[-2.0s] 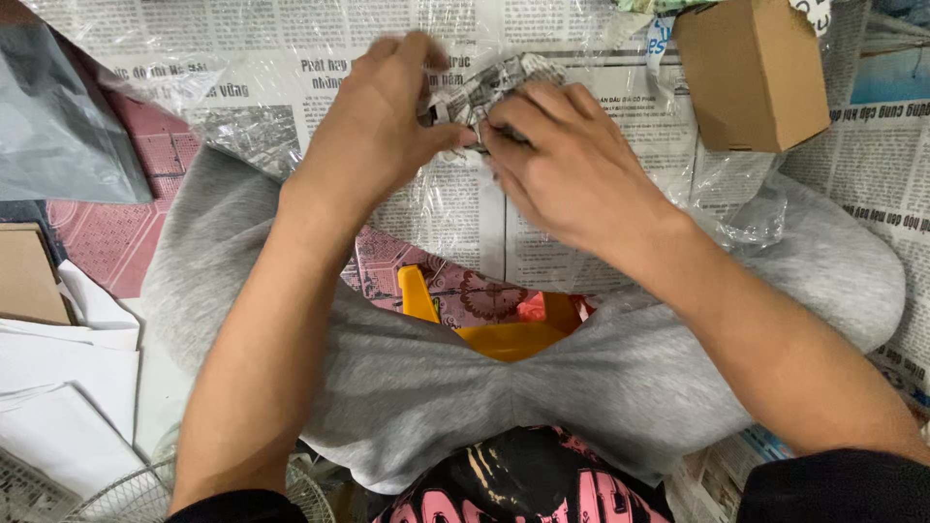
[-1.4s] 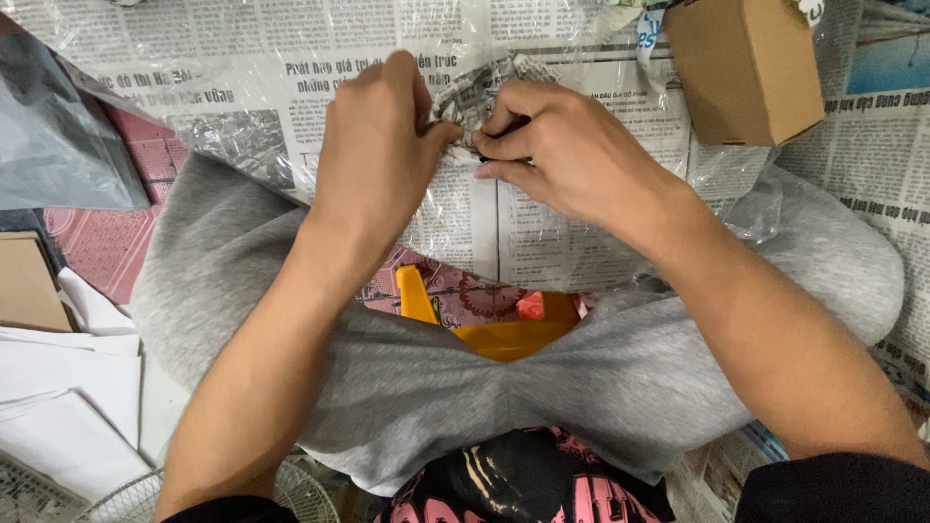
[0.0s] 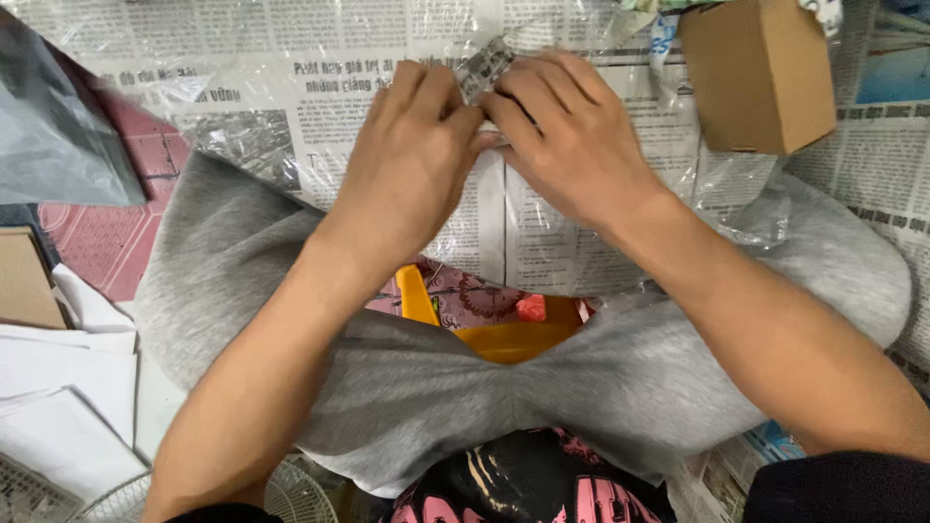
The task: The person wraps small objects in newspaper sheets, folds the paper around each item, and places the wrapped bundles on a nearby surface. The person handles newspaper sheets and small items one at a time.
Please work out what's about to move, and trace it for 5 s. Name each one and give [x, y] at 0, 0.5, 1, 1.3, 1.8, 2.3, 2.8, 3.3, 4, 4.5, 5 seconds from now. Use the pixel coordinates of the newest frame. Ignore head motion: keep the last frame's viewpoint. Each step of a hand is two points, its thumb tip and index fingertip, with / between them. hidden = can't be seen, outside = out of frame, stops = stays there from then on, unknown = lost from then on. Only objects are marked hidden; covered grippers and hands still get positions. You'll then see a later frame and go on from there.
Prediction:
crumpled newspaper-wrapped bundle: [491, 80] [514, 108] [526, 130] [548, 111] [558, 136] [530, 166] [514, 137] [527, 110] [530, 125] stops
left hand: [488, 141]/[480, 115] [513, 84]/[494, 66] [479, 12]/[477, 70] [501, 16]/[493, 81] [534, 75]/[503, 139] [506, 79]/[515, 134] [472, 33]/[469, 111] [513, 67]/[544, 27] [462, 113]/[519, 44] [475, 113]/[525, 48] [458, 76]/[525, 40]
right hand: [500, 138]/[487, 93] [497, 158]/[513, 36] [545, 90]/[521, 66] [613, 27]/[566, 70] [603, 61]/[607, 112] [570, 119]/[590, 167] [509, 145]/[524, 138] [495, 218]/[521, 164] [495, 218]/[520, 175] [500, 218]/[516, 174] [486, 221]/[512, 179]

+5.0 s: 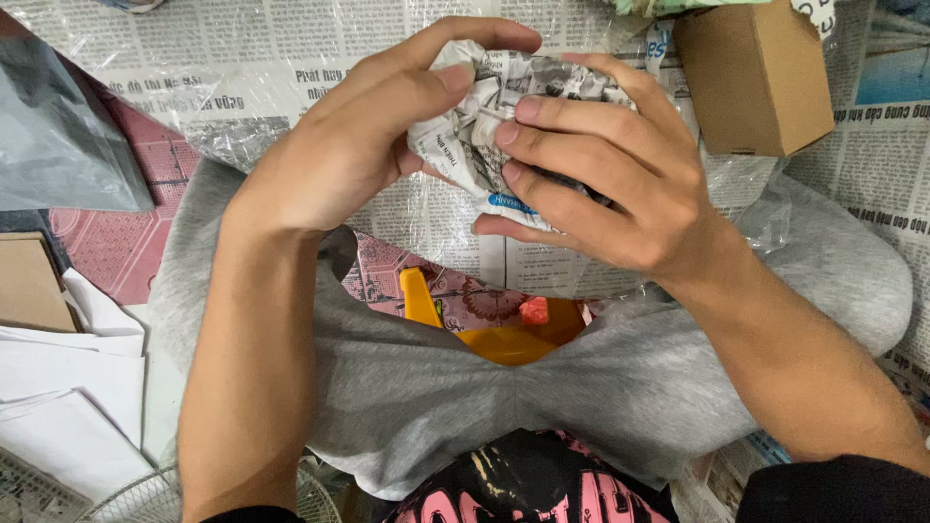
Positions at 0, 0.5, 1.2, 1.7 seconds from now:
crumpled newspaper-wrapped bundle: [520, 134] [518, 110] [527, 98] [522, 107]
left hand: [452, 84]/[518, 48] [484, 68]/[517, 31] [511, 91]/[524, 3] [512, 98]/[542, 30]
right hand: [482, 224]/[506, 183] [503, 209]/[515, 135] [690, 46]/[643, 10] [576, 88]/[566, 91]

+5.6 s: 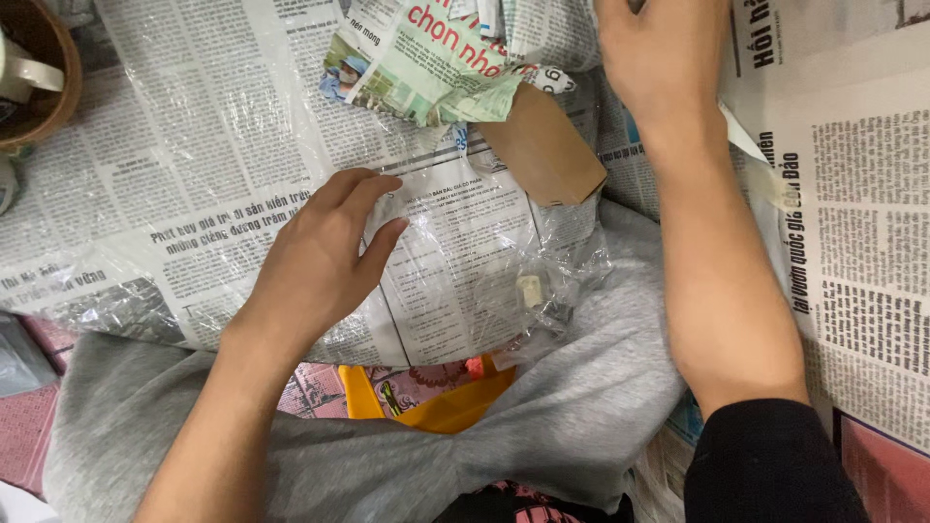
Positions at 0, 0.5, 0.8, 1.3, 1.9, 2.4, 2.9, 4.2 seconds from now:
newspaper sheet with light blue panel: hidden [530, 23] [468, 60] [325, 147] [331, 153] [363, 155] [378, 144] [317, 190]
left hand: [401, 226]/[395, 181] [401, 229]/[394, 187] [397, 228]/[390, 185] [300, 142]/[344, 103] [297, 157]/[381, 122] [352, 173]/[319, 92] [302, 153]/[342, 134] [228, 131]/[258, 120]
right hand: outside [509, 55]/outside unknown

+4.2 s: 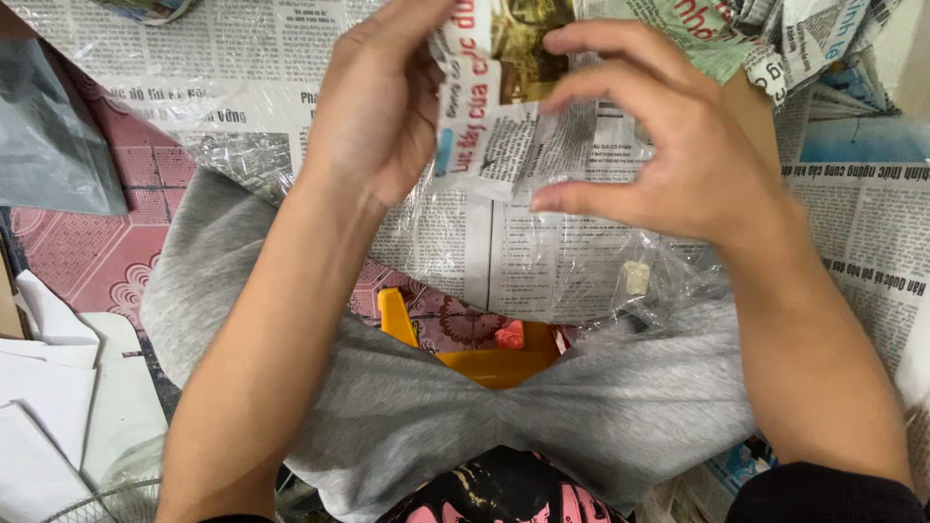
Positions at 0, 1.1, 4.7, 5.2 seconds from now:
newspaper sheet with light blue panel: [501, 90] [549, 113] [548, 132] [572, 139]
left hand: outside [506, 57]/[520, 56] [363, 122]/[366, 75] [439, 129]/[420, 70]
right hand: [541, 212]/[553, 117] [592, 57]/[584, 52] outside [501, 173]/[508, 119]

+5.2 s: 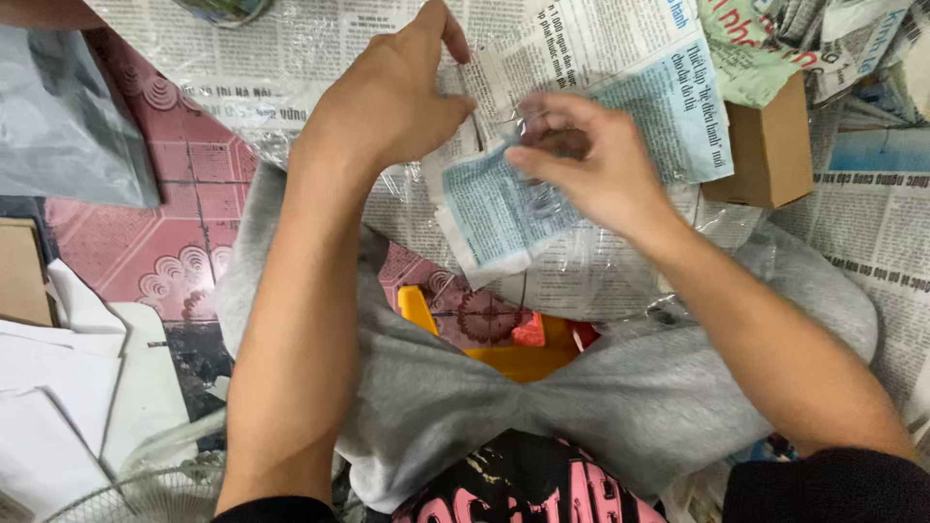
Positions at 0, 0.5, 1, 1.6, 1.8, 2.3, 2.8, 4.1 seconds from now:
newspaper sheet with light blue panel: [589, 123] [594, 107] [565, 107] [600, 89] [584, 98] [558, 70] [604, 34] [694, 54]
left hand: [462, 109]/[446, 52] [499, 89]/[489, 31] [523, 126]/[529, 34] [599, 85]/[568, 46] [602, 107]/[586, 86] [546, 20]/[508, 54] outside [597, 44]/[544, 63]
right hand: [519, 154]/[526, 104] [494, 145]/[505, 103] [558, 108]/[544, 58] [615, 76]/[617, 6] [603, 97]/[614, 25] [582, 111]/[575, 56] [542, 238]/[527, 220] [641, 59]/[632, 39]

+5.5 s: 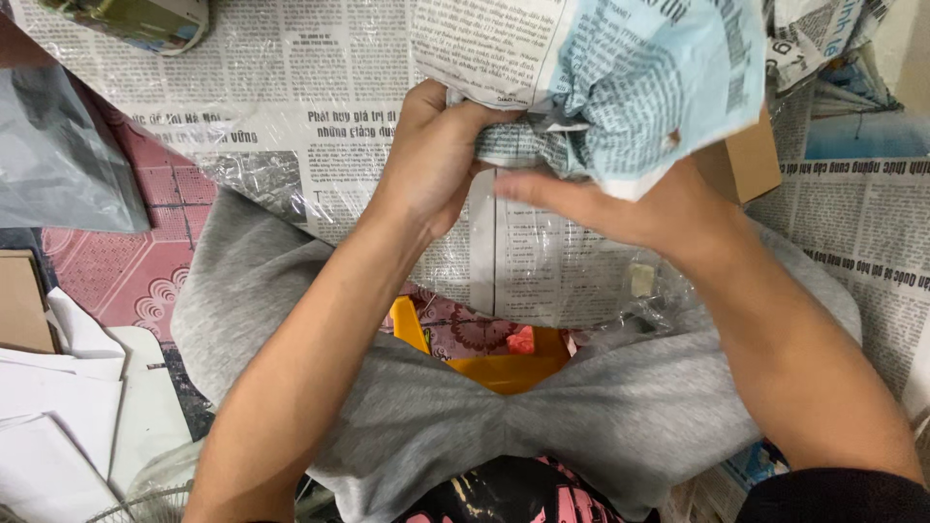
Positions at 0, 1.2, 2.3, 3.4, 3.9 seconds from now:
newspaper sheet with light blue panel: [589, 80] [579, 92] [561, 88] [562, 121] [586, 101]
left hand: [498, 108]/[500, 84] [523, 109]/[509, 90] [539, 122]/[533, 83] [470, 160]/[544, 105] [489, 163]/[540, 91]
right hand: [514, 186]/[526, 117] [530, 189]/[539, 92] [541, 183]/[538, 98] [575, 191]/[541, 111] [587, 140]/[551, 101]

